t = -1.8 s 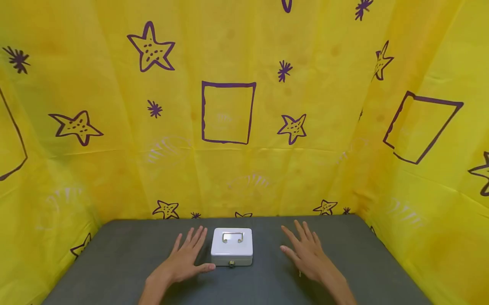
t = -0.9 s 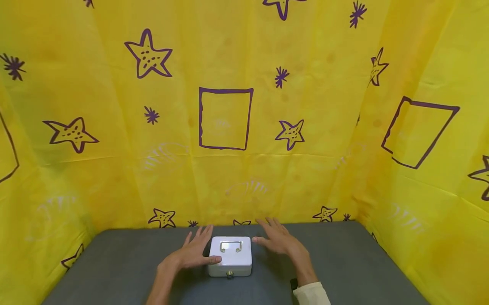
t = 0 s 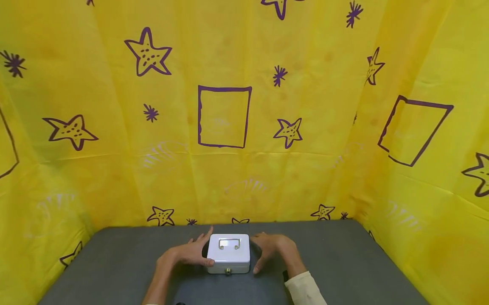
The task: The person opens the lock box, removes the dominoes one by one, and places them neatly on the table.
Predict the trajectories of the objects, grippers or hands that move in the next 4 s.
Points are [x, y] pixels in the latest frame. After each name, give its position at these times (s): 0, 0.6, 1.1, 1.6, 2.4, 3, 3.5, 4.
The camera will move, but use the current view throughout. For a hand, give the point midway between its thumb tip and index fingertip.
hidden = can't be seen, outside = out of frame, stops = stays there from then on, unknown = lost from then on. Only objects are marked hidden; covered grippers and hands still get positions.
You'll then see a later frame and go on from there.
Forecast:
left hand: [212, 247] [212, 259] [214, 258] [215, 248] stops
right hand: [248, 257] [242, 261] [243, 259] [251, 258] [260, 264] [298, 264] stops

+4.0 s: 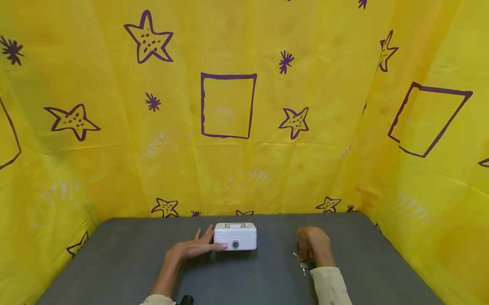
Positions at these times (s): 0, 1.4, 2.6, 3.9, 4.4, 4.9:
small keys on a ring: [302, 263] hidden [243, 254] [241, 256] [240, 256] [236, 253]
right hand: [302, 259] [287, 244] [244, 255] [240, 260] [238, 260] [235, 252]

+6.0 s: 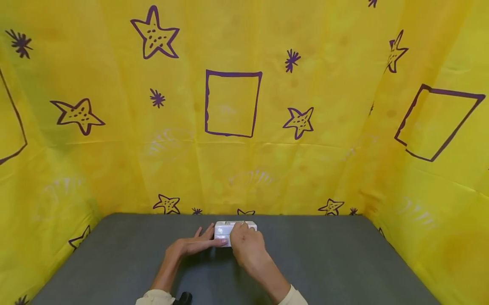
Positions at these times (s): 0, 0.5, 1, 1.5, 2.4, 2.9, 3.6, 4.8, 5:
white metal lock box: [230, 234] [231, 235] [232, 235] [232, 235] [230, 235] [233, 235] [235, 238] [233, 246] [232, 246]
small keys on a ring: hidden hidden [237, 251] [235, 250] [235, 251] [235, 246] [235, 253] [231, 270] [231, 270]
right hand: [235, 240] [235, 239] [234, 245] [233, 245] [234, 248] [242, 254] [251, 233] [245, 246] [245, 250]

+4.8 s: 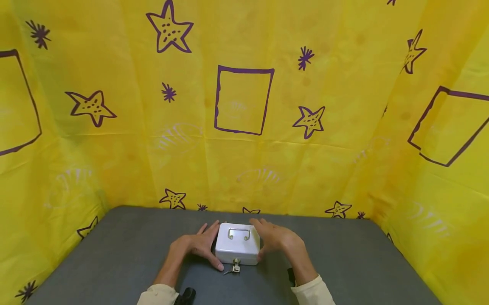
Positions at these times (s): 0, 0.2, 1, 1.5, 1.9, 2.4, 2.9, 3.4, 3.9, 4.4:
right hand: [250, 243] [250, 248] [247, 250] [247, 249] [245, 245] [247, 231] [252, 215] [255, 212] [261, 211] [267, 220]

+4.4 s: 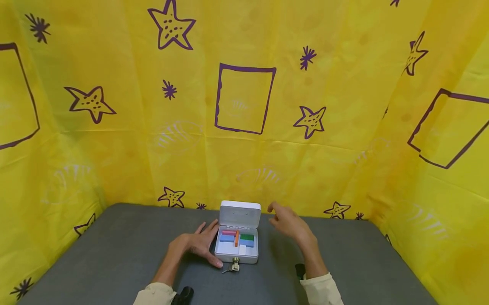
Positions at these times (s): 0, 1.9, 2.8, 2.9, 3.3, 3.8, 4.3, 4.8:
white domino: [242, 249] hidden hidden hidden hidden hidden [246, 242] [258, 236]
right hand: [266, 220] [237, 250] unknown

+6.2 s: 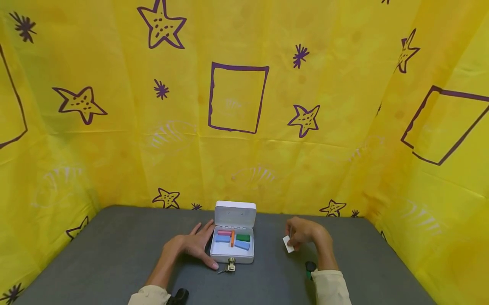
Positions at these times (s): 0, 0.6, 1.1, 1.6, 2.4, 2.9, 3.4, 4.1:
right hand: [286, 245] [291, 252] [290, 251] [289, 247] [255, 236] [239, 239] [236, 242] [237, 246]

